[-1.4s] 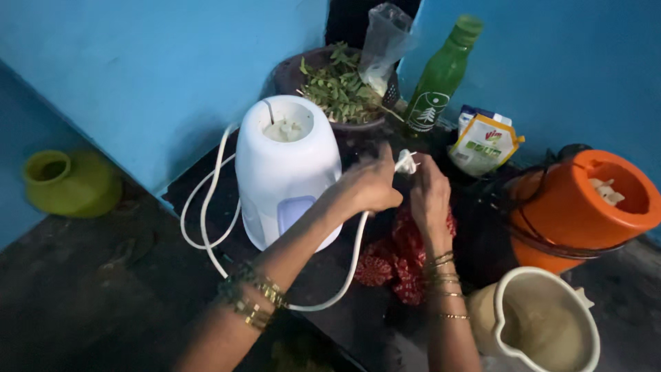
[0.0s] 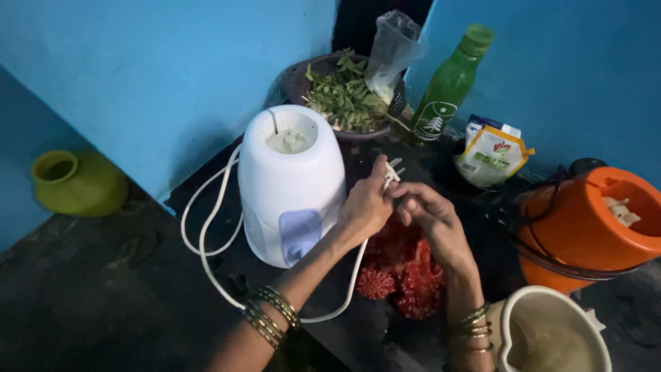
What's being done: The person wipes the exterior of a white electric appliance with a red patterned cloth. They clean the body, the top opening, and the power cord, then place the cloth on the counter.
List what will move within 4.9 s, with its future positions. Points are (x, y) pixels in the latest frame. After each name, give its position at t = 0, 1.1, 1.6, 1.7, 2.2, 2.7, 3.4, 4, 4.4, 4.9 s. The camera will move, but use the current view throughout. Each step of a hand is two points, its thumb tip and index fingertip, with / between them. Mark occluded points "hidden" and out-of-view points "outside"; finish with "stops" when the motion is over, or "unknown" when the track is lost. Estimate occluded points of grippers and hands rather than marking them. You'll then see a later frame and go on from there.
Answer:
white power cord with plug: (362, 253) (382, 249) (384, 249) (384, 249) (385, 251) (397, 255) (410, 263) (402, 265) (402, 262) (398, 269)
red patterned cloth: (403, 267) (403, 267) (403, 267) (403, 267) (403, 267) (403, 267) (392, 266) (377, 248) (350, 232) (371, 259)
left hand: (389, 192)/(378, 155) (400, 191)/(384, 147) (396, 201)/(378, 148) (395, 210)/(374, 149) (398, 197)/(403, 174) (392, 192)/(387, 171) (399, 192)/(405, 200) (390, 127)/(407, 107) (335, 78)/(348, 81) (406, 170)/(399, 181)
right hand: (405, 203)/(396, 194) (417, 184)/(412, 181) (413, 191)/(405, 195) (409, 205)/(400, 209) (398, 241)/(384, 236) (400, 233)/(399, 229) (435, 201)/(418, 189) (406, 235)/(399, 210) (407, 221)/(402, 206) (413, 209)/(408, 190)

